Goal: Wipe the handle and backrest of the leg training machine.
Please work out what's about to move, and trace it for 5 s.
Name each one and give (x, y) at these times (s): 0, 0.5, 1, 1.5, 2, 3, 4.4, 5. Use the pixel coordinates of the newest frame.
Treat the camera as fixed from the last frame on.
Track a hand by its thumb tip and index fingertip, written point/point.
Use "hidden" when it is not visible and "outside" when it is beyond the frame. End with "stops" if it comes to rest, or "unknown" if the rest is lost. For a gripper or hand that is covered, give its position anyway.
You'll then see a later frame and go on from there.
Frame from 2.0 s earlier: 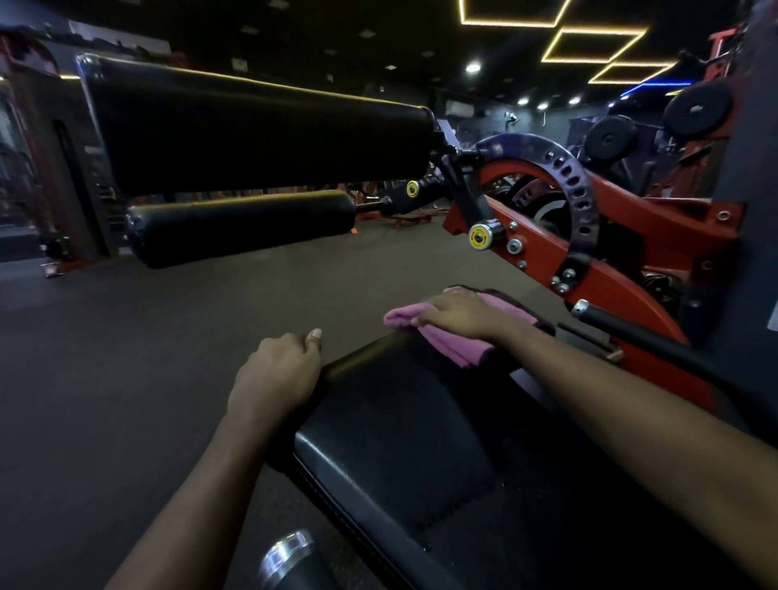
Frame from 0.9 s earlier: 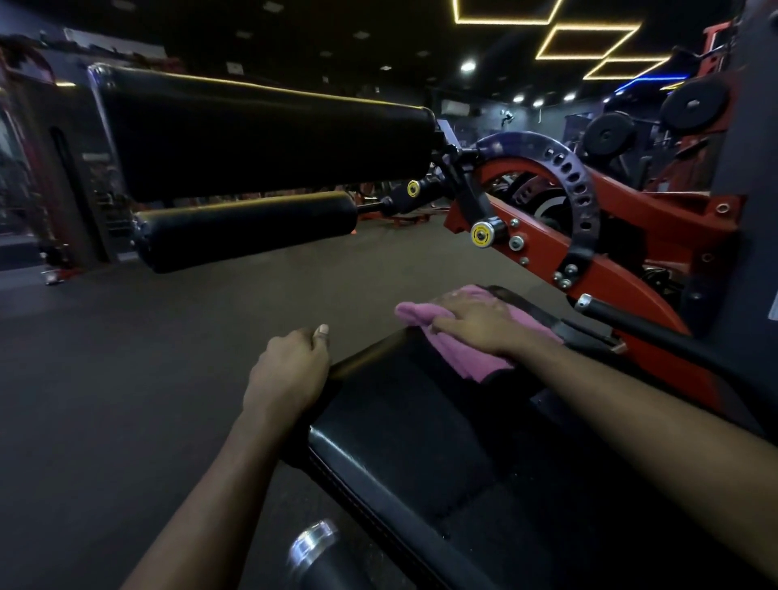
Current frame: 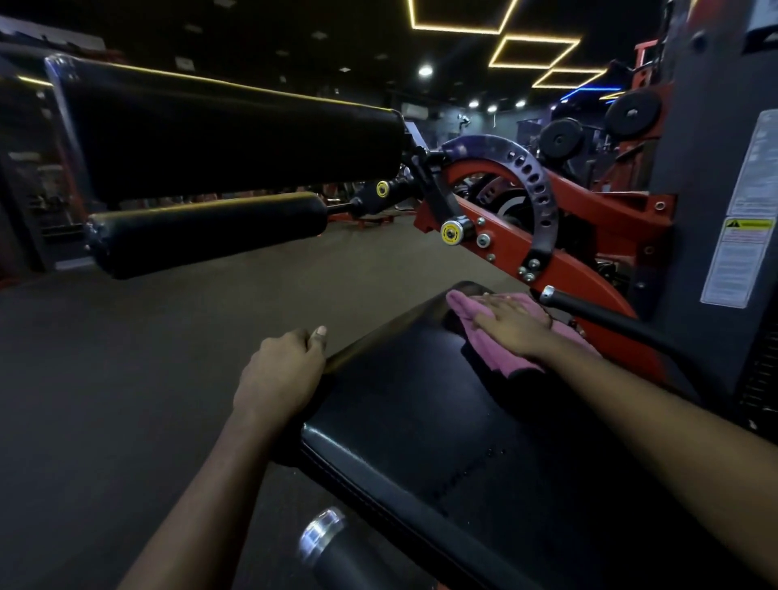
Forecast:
pink cleaning cloth: (508, 337) (529, 350) (526, 355) (510, 360) (497, 407) (437, 466) (589, 520) (653, 587)
left hand: (320, 323)/(317, 359) (327, 326)/(318, 362) (336, 330)/(326, 362) (339, 332)/(327, 362) (345, 338)/(334, 366) (342, 336)/(343, 349) (417, 401)/(412, 397) (448, 383)/(438, 383)
right hand: (473, 308)/(461, 292) (493, 318)/(481, 301) (487, 329)/(475, 311) (472, 325)/(462, 310) (444, 378)/(431, 344) (374, 470)/(343, 411) (510, 465)/(500, 411) (559, 518)/(543, 445)

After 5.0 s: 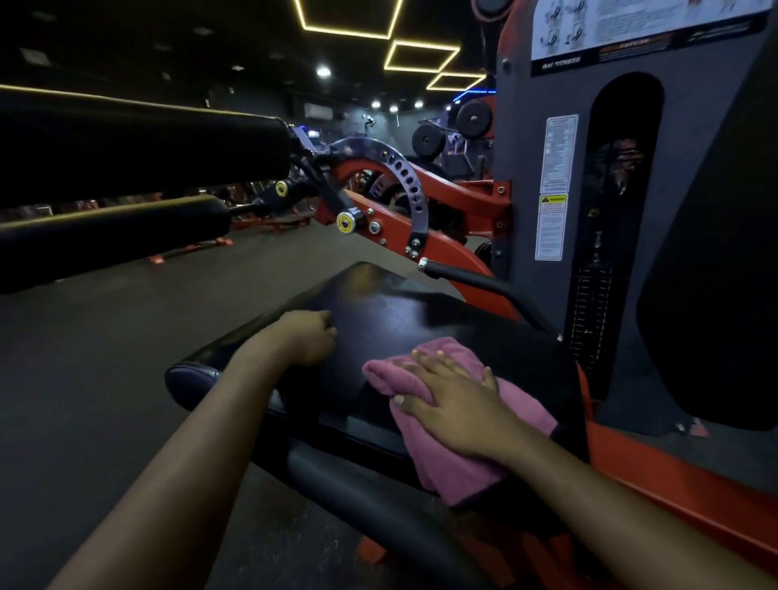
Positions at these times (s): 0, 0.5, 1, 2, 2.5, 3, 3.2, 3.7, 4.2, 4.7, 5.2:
pink cleaning cloth: (455, 416) (464, 358) (464, 322) (458, 334) (502, 342) (522, 337) (530, 349) (533, 374) (536, 419) (518, 460) (532, 477)
left hand: (330, 326)/(326, 330) (359, 322)/(361, 321) (367, 326)/(367, 322) (360, 322)/(357, 310) (383, 329)/(386, 326) (389, 342)/(393, 339) (396, 340)/(399, 334) (406, 346)/(406, 340) (410, 357)/(406, 352) (405, 356)/(403, 359) (405, 362)/(404, 368)
right hand: (400, 391)/(393, 352) (416, 335)/(414, 318) (428, 303)/(423, 291) (423, 324)/(415, 307) (464, 316)/(467, 319) (494, 308)/(499, 313) (497, 325)/(504, 330) (512, 345)/(499, 351) (510, 387)/(492, 380) (463, 418)/(453, 399) (487, 434)/(472, 402)

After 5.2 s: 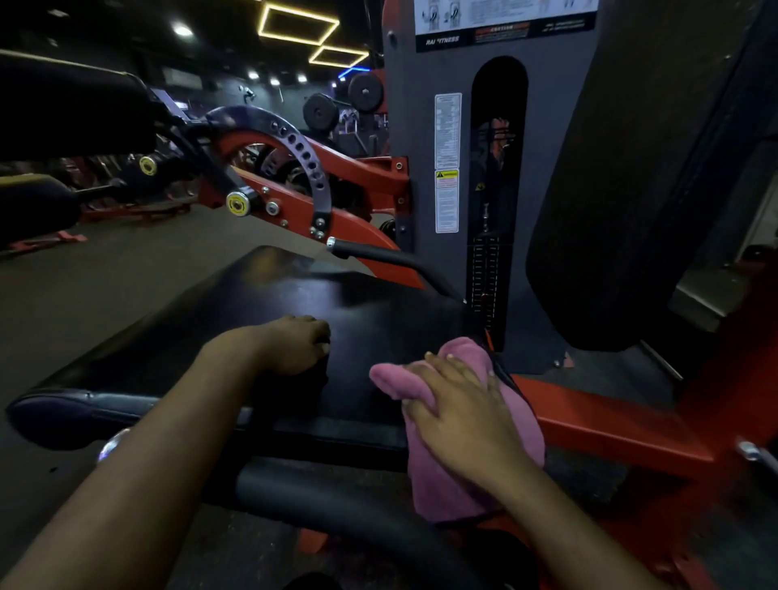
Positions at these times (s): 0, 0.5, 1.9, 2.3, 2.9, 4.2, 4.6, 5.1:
pink cleaning cloth: (462, 428) (428, 309) (311, 378) (185, 325) (263, 375) (473, 411) (467, 399) (472, 405)
left hand: (328, 344)/(327, 350) (289, 320)/(292, 322) (54, 359)/(65, 382) (40, 365)/(49, 377) (33, 360)/(52, 388) (368, 315)/(371, 313) (389, 337)/(389, 330) (395, 343)/(392, 336)
right hand: (418, 398)/(400, 372) (399, 291)/(395, 291) (219, 374)/(193, 337) (85, 326)/(66, 336) (187, 410)/(158, 366) (466, 342)/(457, 303) (463, 354)/(463, 339) (473, 363)/(472, 355)

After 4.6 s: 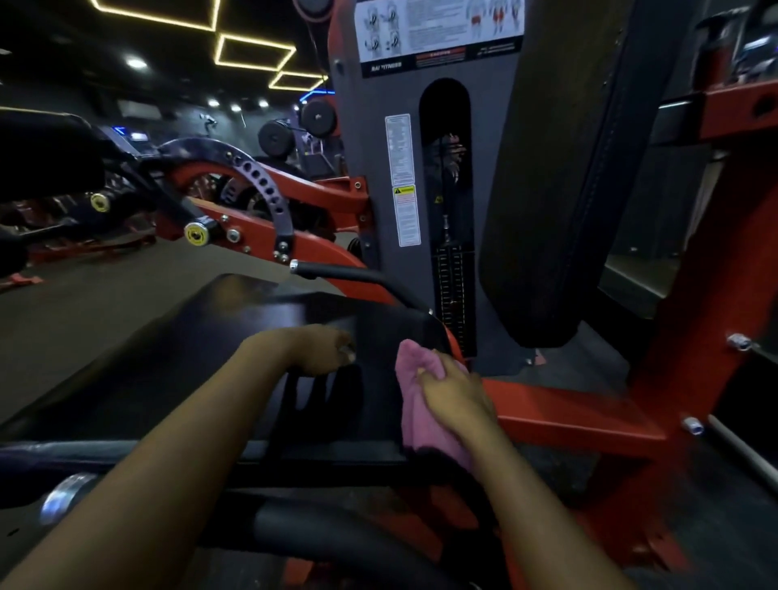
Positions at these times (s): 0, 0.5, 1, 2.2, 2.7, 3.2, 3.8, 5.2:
pink cleaning cloth: (430, 408) (436, 413) (436, 389) (393, 305) (367, 301) (323, 296) (249, 281) (291, 287)
left hand: (350, 355)/(352, 347) (357, 360)/(356, 353) (360, 344)/(351, 337) (312, 318)/(301, 302) (203, 304)/(181, 315) (177, 308)/(163, 315) (132, 324)/(117, 342) (136, 317)/(121, 337)
right hand: (423, 364)/(423, 349) (433, 371)/(434, 364) (437, 350)/(447, 345) (371, 291)/(374, 292) (337, 285)/(340, 295) (285, 277)/(300, 285) (233, 265)/(226, 267) (266, 268)/(283, 281)

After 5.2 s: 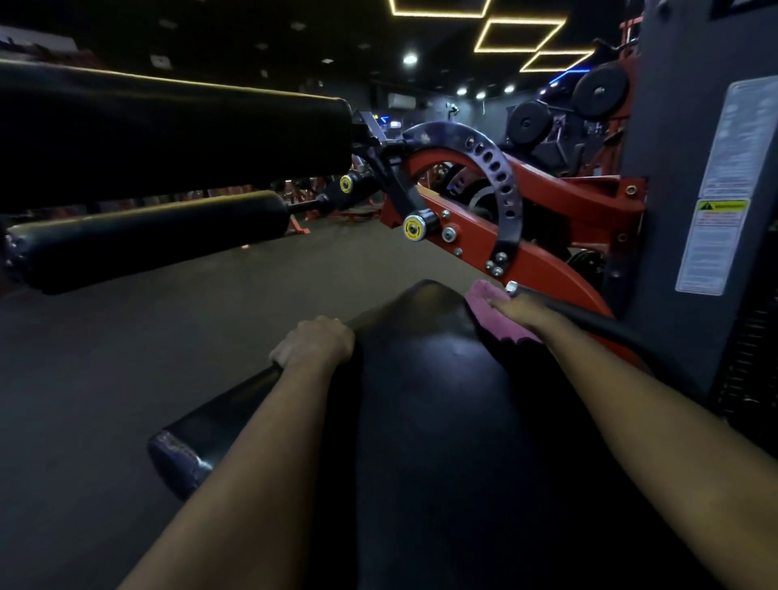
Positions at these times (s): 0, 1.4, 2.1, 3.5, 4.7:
pink cleaning cloth: (498, 314) (401, 296) (366, 314) (280, 365) (210, 462)
left hand: (332, 320)/(317, 333) (332, 318)/(320, 332) (277, 350)/(272, 365) (135, 425)/(139, 434) (70, 416)/(98, 425)
right hand: (476, 286)/(490, 303) (369, 297)/(374, 306) (327, 325)/(334, 342) (216, 369)/(252, 358) (146, 542)/(123, 524)

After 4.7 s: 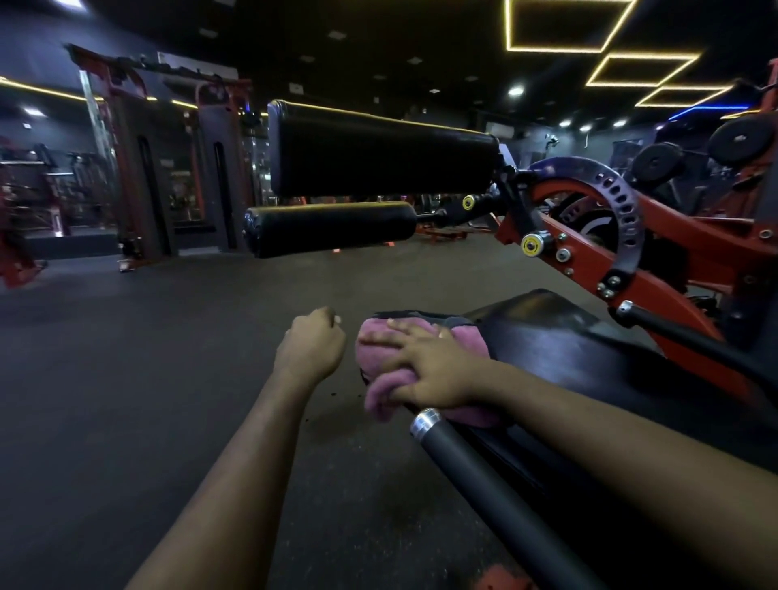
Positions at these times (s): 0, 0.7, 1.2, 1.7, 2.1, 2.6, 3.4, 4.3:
pink cleaning cloth: (421, 365) (480, 402) (511, 422) (585, 467) (618, 494) (709, 572) outside outside
left hand: (336, 322)/(337, 335) (387, 331)/(385, 347) (391, 341)/(383, 349) (500, 351)/(489, 342) (535, 366)/(538, 355) (584, 421)/(591, 415) (604, 460)/(618, 433) (777, 476)/(770, 461)
right hand: (384, 401)/(365, 391) (442, 423)/(412, 390) (463, 459)/(436, 430) (557, 513)/(501, 459) (574, 531)/(519, 455) outside/(577, 517) outside outside

